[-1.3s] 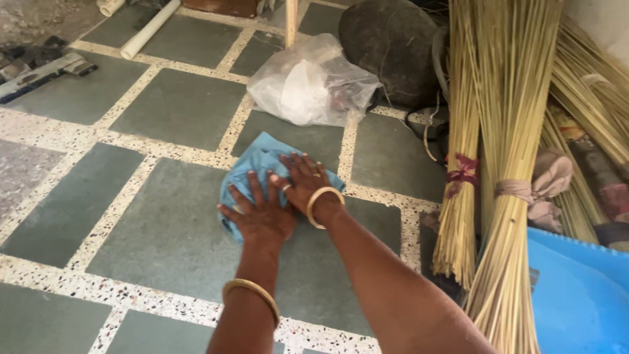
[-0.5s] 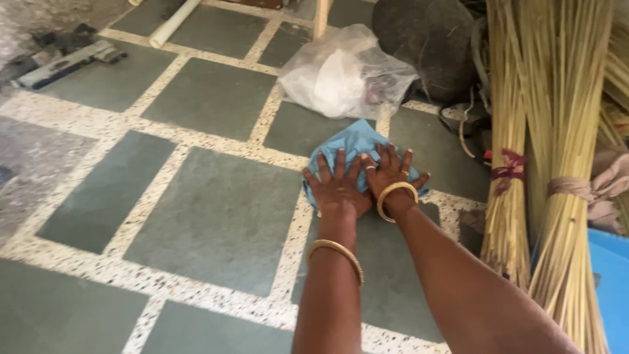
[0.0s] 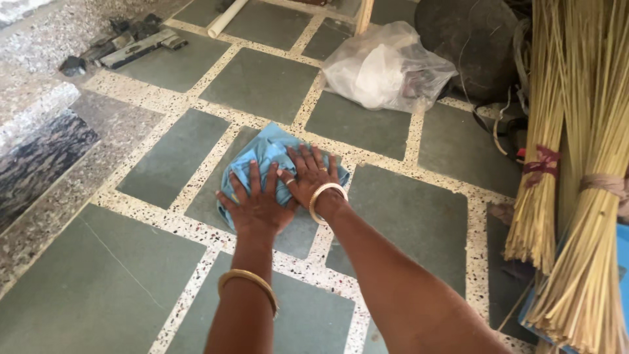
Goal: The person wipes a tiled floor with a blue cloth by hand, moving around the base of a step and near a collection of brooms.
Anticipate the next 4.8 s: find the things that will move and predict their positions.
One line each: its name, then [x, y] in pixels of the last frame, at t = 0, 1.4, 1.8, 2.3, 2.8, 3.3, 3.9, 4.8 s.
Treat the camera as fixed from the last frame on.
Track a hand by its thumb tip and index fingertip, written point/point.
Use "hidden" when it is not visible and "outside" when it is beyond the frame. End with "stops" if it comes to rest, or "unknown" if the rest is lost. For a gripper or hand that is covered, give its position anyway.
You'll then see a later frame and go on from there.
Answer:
blue cloth: [275, 177] [392, 177] [410, 179] [277, 199] [242, 206] [113, 270] [86, 343] outside
left hand: [298, 201]/[274, 163] [405, 201]/[395, 167] [411, 201]/[409, 167] [297, 222]/[270, 187] [256, 233]/[235, 197] [144, 294]/[101, 266] [138, 351]/[80, 336] outside
right hand: [281, 176]/[291, 148] [400, 177]/[410, 155] [417, 177]/[431, 160] [282, 203]/[290, 172] [243, 210]/[257, 180] [120, 271]/[125, 230] [90, 335]/[87, 286] outside

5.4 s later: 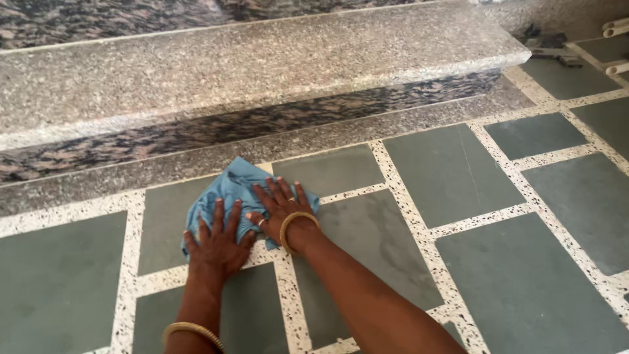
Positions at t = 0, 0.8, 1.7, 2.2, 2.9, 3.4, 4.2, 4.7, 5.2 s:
blue cloth: [244, 206] [249, 262] outside outside outside outside outside outside outside
left hand: [254, 232]/[237, 203] [261, 296]/[245, 257] outside/[87, 352] outside outside/[19, 353] outside outside outside outside
right hand: [250, 216]/[258, 186] [255, 278]/[266, 241] outside/[107, 320] outside outside/[38, 329] outside outside outside outside

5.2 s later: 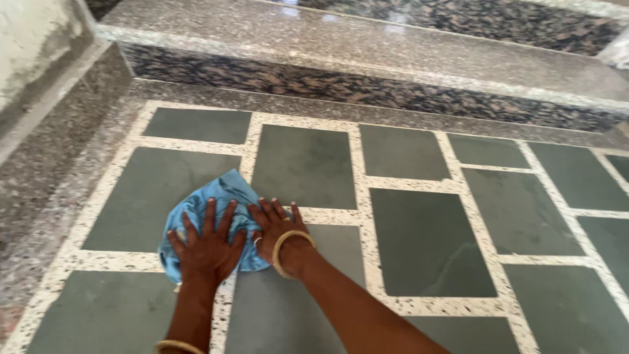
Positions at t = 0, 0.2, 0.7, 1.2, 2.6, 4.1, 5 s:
blue cloth: [221, 224] [274, 224] [331, 232] [380, 222] [474, 278] [519, 245] [538, 248]
left hand: [246, 233]/[231, 203] [295, 233]/[279, 205] [347, 239]/[336, 212] [394, 229]/[385, 204] [494, 298]/[483, 264] [538, 259]/[526, 233] [559, 261]/[544, 231]
right hand: [257, 234]/[253, 205] [304, 234]/[300, 205] [357, 249]/[358, 220] [398, 243]/[403, 215] [499, 302]/[501, 268] [541, 260]/[548, 234] [554, 253]/[563, 236]

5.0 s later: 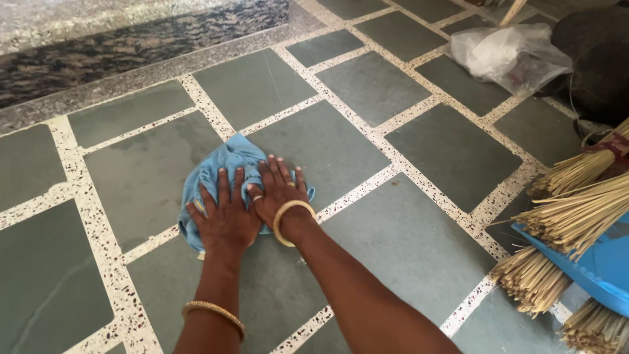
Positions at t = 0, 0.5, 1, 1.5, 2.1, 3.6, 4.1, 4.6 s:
blue cloth: [239, 191] [288, 197] [326, 211] [319, 207] [341, 191] [295, 189] [315, 169] [367, 181]
left hand: [258, 195]/[239, 168] [311, 212]/[293, 178] [352, 225]/[328, 194] [336, 226]/[323, 197] [354, 209]/[346, 181] [308, 205]/[292, 177] [330, 181]/[312, 155] [379, 206]/[366, 175]
right hand: [253, 189]/[264, 162] [307, 193]/[312, 167] [348, 208]/[348, 178] [337, 204]/[343, 173] [360, 194]/[364, 166] [315, 193]/[313, 161] [329, 176]/[318, 143] [365, 181]/[363, 162]

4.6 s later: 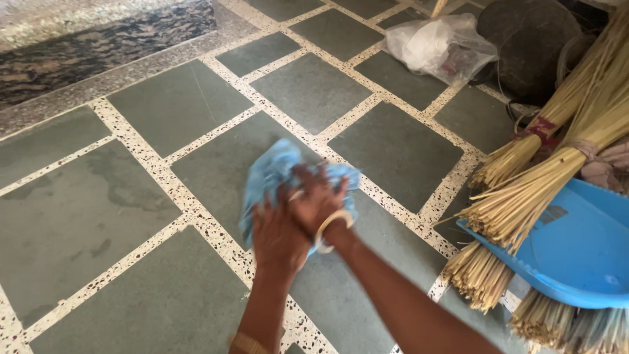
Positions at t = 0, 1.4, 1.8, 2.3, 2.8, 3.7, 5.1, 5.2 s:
blue cloth: [293, 195] [329, 186] [347, 187] [361, 173] [377, 183] [353, 158] [230, 262] [223, 277]
left hand: [305, 222]/[291, 188] [334, 205]/[326, 172] [352, 209]/[349, 177] [368, 194]/[361, 162] [382, 200]/[378, 171] [361, 172]/[354, 145] [235, 285]/[221, 247] [231, 305]/[213, 268]
right hand: [292, 195]/[290, 174] [335, 183]/[337, 156] [355, 187]/[359, 163] [368, 173]/[369, 150] [384, 184]/[388, 160] [359, 164]/[361, 140] [233, 257]/[238, 217] [225, 283]/[230, 234]

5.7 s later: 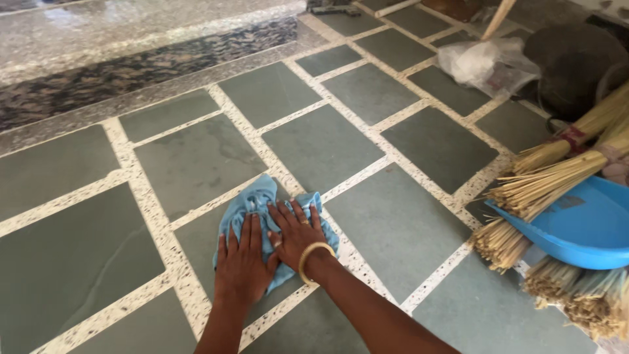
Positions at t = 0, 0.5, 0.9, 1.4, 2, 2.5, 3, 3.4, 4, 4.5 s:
blue cloth: [270, 230] [244, 235] [213, 236] [166, 267] [163, 263] [151, 280] [80, 347] [169, 276] [103, 327] outside
left hand: [277, 253]/[254, 215] [251, 259]/[231, 222] [217, 256]/[193, 223] [181, 283]/[145, 245] [176, 277]/[143, 245] [164, 299]/[130, 267] outside/[48, 336] [177, 297]/[149, 255] [121, 343]/[74, 311] outside
right hand: [271, 234]/[272, 205] [244, 241]/[242, 211] [206, 240]/[215, 206] [166, 273]/[166, 243] [162, 265]/[160, 235] [145, 286]/[145, 250] outside/[68, 319] [165, 279]/[167, 243] [103, 332]/[102, 289] outside/[36, 332]

